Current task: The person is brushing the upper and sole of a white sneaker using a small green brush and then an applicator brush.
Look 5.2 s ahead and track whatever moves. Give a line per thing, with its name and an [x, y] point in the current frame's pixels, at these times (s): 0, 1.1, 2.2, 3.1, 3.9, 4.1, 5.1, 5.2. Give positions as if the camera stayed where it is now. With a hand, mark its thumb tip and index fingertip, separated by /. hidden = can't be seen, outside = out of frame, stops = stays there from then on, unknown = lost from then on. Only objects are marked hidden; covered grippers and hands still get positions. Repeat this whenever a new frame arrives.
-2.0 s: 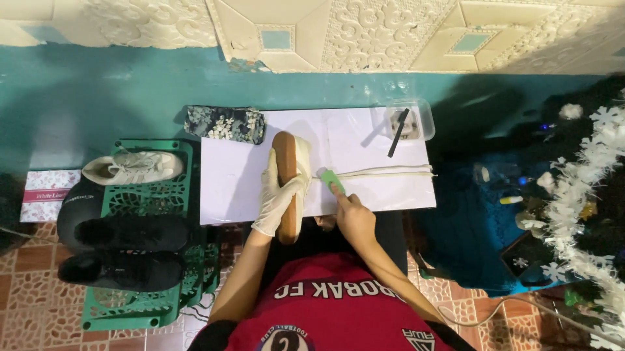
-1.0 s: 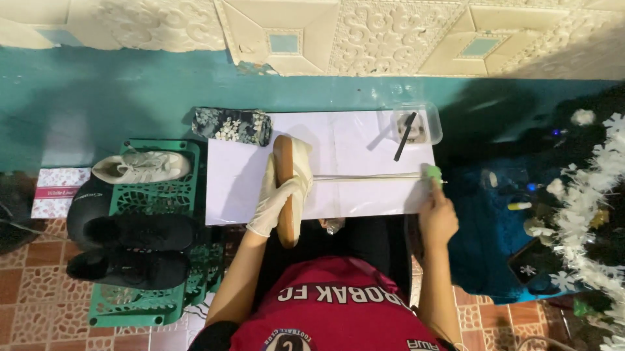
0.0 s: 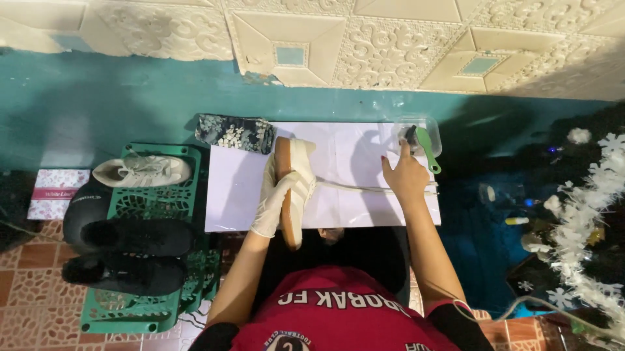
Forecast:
white sneaker with tan rubber sole: [293, 187] [299, 162] [323, 149] [323, 154] [319, 166] [320, 169] [305, 170] [309, 165]
thin black applicator brush: [407, 139] [408, 164] [367, 142] [398, 170] [356, 185] [367, 171] [344, 176] [356, 168]
left hand: [306, 159]/[281, 144] [300, 160]/[280, 127] [340, 149]/[311, 125] [329, 148]/[321, 112] [307, 144]/[330, 138] [313, 147]/[330, 136] [316, 199]/[297, 144] [314, 192]/[293, 142]
right hand: [385, 160]/[402, 144] [414, 187]/[414, 170] [383, 179]/[378, 158] [408, 193]/[405, 184] [368, 185]/[371, 192] [379, 174]/[379, 181] [353, 179]/[353, 189] [366, 174]/[364, 182]

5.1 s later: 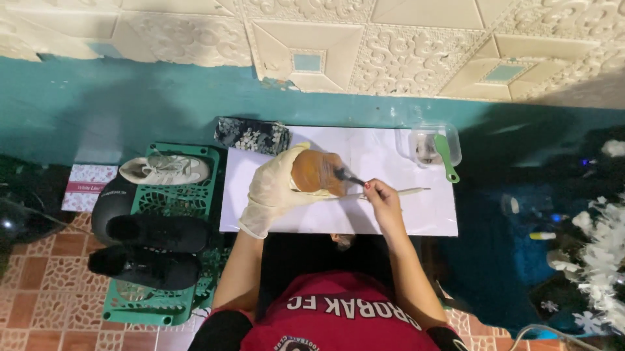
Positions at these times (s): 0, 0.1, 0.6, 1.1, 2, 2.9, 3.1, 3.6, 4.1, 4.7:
white sneaker with tan rubber sole: [316, 173] [320, 168] [330, 166] stops
thin black applicator brush: [356, 180] [369, 173] [384, 170] [363, 170] [354, 163] [354, 174] [367, 174] [372, 183] [380, 170] [364, 161]
left hand: [326, 203]/[309, 147] [325, 195]/[305, 145] [319, 196]/[296, 153] [315, 194]/[299, 154] [315, 176]/[301, 154] [315, 185]/[300, 153] stops
right hand: [366, 184]/[365, 194] [379, 178]/[376, 187] [397, 184]/[394, 186] [379, 191]/[372, 173] [370, 185]/[362, 165] [366, 199]/[360, 186] [376, 197]/[371, 180] [384, 200]/[377, 185] [388, 188]/[382, 170] [371, 177]/[366, 162]

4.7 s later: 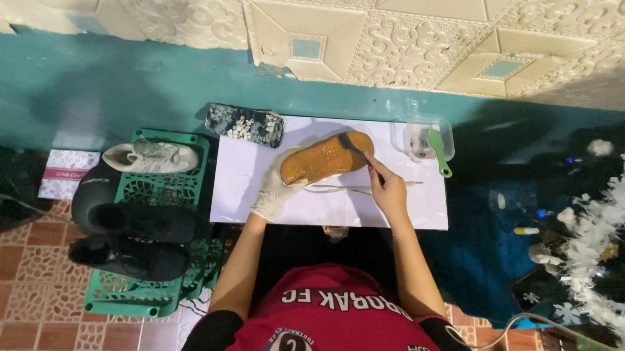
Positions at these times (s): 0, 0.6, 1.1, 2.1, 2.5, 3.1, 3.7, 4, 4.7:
thin black applicator brush: [362, 154] [372, 156] [371, 167] [385, 168] [377, 165] [384, 156] [375, 154] [348, 164] [302, 188]
right hand: [369, 170]/[364, 155] [382, 175]/[375, 158] [382, 183]/[375, 167] [395, 186]/[390, 171] [388, 178]/[381, 164] [392, 174]/[388, 158] [382, 169]/[377, 154] [359, 179]/[352, 165] [319, 196]/[309, 200]

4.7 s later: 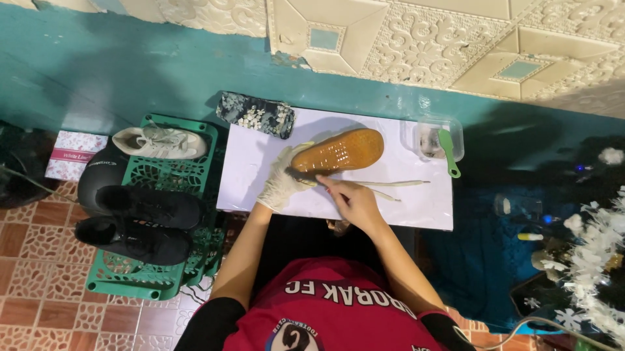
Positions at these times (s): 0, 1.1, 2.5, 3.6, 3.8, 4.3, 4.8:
thin black applicator brush: [312, 177] [335, 173] [340, 183] [370, 170] [434, 146] [437, 141] [323, 185]
left hand: [322, 181]/[307, 141] [303, 180]/[315, 144] [302, 167]/[316, 142] [305, 162]/[314, 143] [304, 161]/[315, 142] stops
right hand: [329, 187]/[319, 190] [349, 187]/[341, 186] [362, 187]/[348, 182] [381, 184]/[375, 181] [439, 174]/[442, 151] [441, 164]/[441, 146] [344, 200]/[333, 194]

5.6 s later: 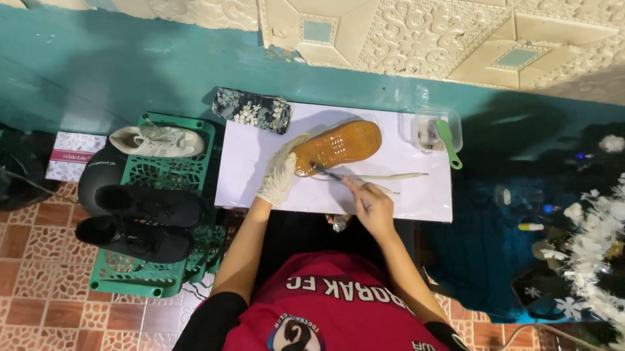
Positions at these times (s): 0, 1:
thin black applicator brush: [335, 176] [433, 137]
left hand: [296, 155]/[309, 135] [311, 165]/[309, 137]
right hand: [356, 191]/[348, 192] [437, 166]/[440, 145]

